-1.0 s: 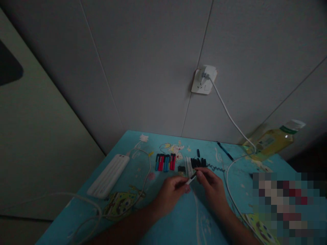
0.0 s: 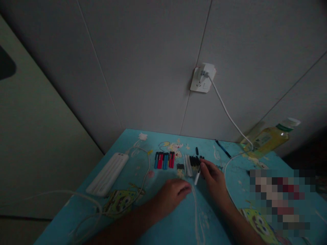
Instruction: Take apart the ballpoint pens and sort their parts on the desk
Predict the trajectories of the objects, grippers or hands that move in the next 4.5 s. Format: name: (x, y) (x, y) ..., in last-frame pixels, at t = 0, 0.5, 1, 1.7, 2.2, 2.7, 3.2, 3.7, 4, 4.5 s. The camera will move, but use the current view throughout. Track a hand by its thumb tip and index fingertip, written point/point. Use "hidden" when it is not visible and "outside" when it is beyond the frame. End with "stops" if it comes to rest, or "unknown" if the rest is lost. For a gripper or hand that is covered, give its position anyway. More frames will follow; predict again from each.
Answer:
white pen barrel with black clip: (198, 176) (176, 162) stops
blue pen barrel with black clip: (223, 149) (223, 149) (223, 149) (223, 149) (223, 149) (223, 149) (221, 144) (196, 156) (195, 164) (193, 179)
left hand: (191, 193)/(193, 193) (190, 199)/(197, 199) (185, 185)/(192, 183) (177, 173)/(179, 164) (176, 173)/(182, 168) (174, 173)/(179, 170) (174, 172)/(178, 171) (179, 179)/(189, 172) (181, 181)/(190, 177) (182, 183)/(184, 179)
right hand: (203, 165)/(199, 161) (180, 152)/(176, 151) (180, 153)/(177, 152) (180, 171)/(177, 173) (188, 147)/(185, 147) (193, 143)/(190, 139) (220, 149)/(223, 149) (203, 162)/(199, 158) (192, 180)/(187, 184) (197, 175)/(197, 190)

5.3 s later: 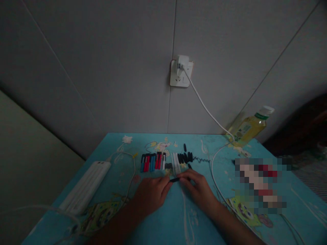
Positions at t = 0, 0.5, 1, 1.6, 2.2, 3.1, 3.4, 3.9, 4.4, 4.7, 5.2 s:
blue pen barrel with black clip: (169, 181) (169, 179) (168, 179) (169, 179) (174, 186) (173, 186) (173, 186) (172, 185) hidden hidden hidden
black pen grip section: (175, 180) (174, 178) (174, 177) (175, 177) (178, 186) (177, 185) (178, 185) (178, 184) (184, 177) (192, 165) (193, 168)
small pen tip cone: (180, 178) (180, 176) (203, 161) (203, 159) hidden hidden hidden hidden hidden hidden hidden
left hand: (169, 184)/(167, 185) (169, 183)/(167, 184) (169, 182)/(168, 182) (169, 183)/(167, 183) (173, 190)/(169, 190) (172, 191)/(169, 189) (172, 190)/(169, 190) (171, 189)/(168, 188) (166, 183)/(170, 183) (164, 178)/(166, 180) (164, 179)/(165, 181)
right hand: (182, 179)/(178, 178) (182, 178)/(179, 179) (206, 162)/(203, 161) (207, 163)/(203, 157) (178, 185)/(178, 192) (179, 186)/(177, 187) (179, 187)/(177, 189) (178, 188)/(174, 185) (184, 180)/(181, 177) (194, 168)/(191, 164) (196, 170)/(194, 165)

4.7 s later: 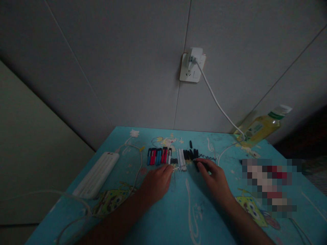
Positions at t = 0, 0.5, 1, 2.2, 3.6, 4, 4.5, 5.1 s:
white ink refill: (177, 169) (178, 169) (179, 174) (173, 165) (188, 162) (183, 160) (184, 157) (184, 157)
left hand: (170, 172)/(171, 174) (170, 173)/(171, 175) (173, 177)/(174, 179) (170, 169)/(172, 170) (169, 157)/(170, 157) (166, 159)/(169, 160) (169, 163)/(169, 161) (168, 166)/(169, 163)
right hand: (200, 164)/(197, 160) (202, 167)/(199, 162) (191, 174)/(187, 168) (179, 169)/(174, 162) (193, 155)/(190, 154) (187, 163)/(181, 159) (186, 166)/(181, 162) (184, 167)/(179, 164)

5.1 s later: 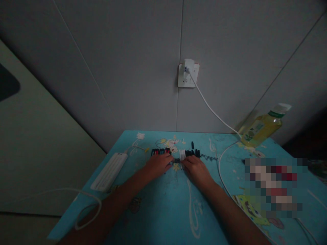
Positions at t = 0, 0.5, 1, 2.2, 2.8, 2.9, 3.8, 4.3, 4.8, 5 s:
left hand: (171, 165)/(172, 163) (171, 163)/(174, 163) (173, 166)/(173, 162) (174, 174)/(178, 157) (166, 165)/(164, 159) (165, 165)/(164, 160) (165, 162)/(164, 158) stops
right hand: (186, 166)/(181, 163) (184, 167)/(180, 165) (185, 167)/(180, 164) (176, 173)/(174, 170) (168, 179)/(167, 178) (168, 180)/(166, 181) (184, 142)/(182, 141) (183, 141)/(181, 137) (182, 142)/(183, 142) (183, 142)/(184, 143)

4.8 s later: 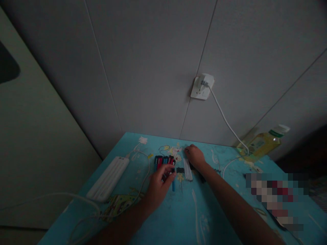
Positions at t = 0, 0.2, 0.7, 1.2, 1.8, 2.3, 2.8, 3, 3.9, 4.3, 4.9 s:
blue pen barrel with black clip: (173, 183) (173, 183) (173, 185) (172, 186) (161, 174) (155, 166) stops
left hand: (174, 173)/(174, 169) (174, 173)/(174, 168) (175, 175)/(175, 170) (175, 175)/(174, 168) (157, 160)/(159, 156) (156, 160)/(157, 162) (153, 159)/(156, 157) (153, 159)/(156, 157) (162, 166)/(164, 162) (177, 191)/(182, 187) (174, 194)/(180, 192)
right hand: (186, 150)/(186, 151) (187, 151)/(187, 152) (187, 152)/(188, 153) (188, 149)/(187, 148) (187, 152)/(187, 151) (200, 156)/(198, 154) (202, 155)/(200, 154) (203, 168)/(199, 166) (197, 184)/(191, 182) (195, 186)/(191, 186) (195, 187)/(191, 185)

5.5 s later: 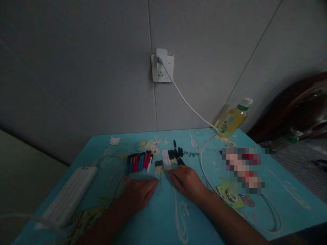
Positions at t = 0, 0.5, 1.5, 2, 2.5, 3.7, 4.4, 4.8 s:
white pen barrel with black clip: (150, 163) (150, 163) (166, 172) (159, 178) (146, 172) (148, 174) (146, 175) (147, 169)
left hand: (153, 187)/(158, 183) (148, 178)/(152, 173) (158, 178)/(157, 177) (157, 184)/(158, 174) (143, 168)/(142, 165) (146, 170)/(146, 164) (144, 168)/(144, 162) (139, 165)/(139, 162)
right hand: (172, 177)/(168, 177) (171, 178)/(166, 178) (167, 179)/(165, 179) (160, 186)/(163, 188) (159, 168)/(158, 163) (161, 165)/(161, 166) (164, 142)/(165, 142) (163, 161)/(163, 161)

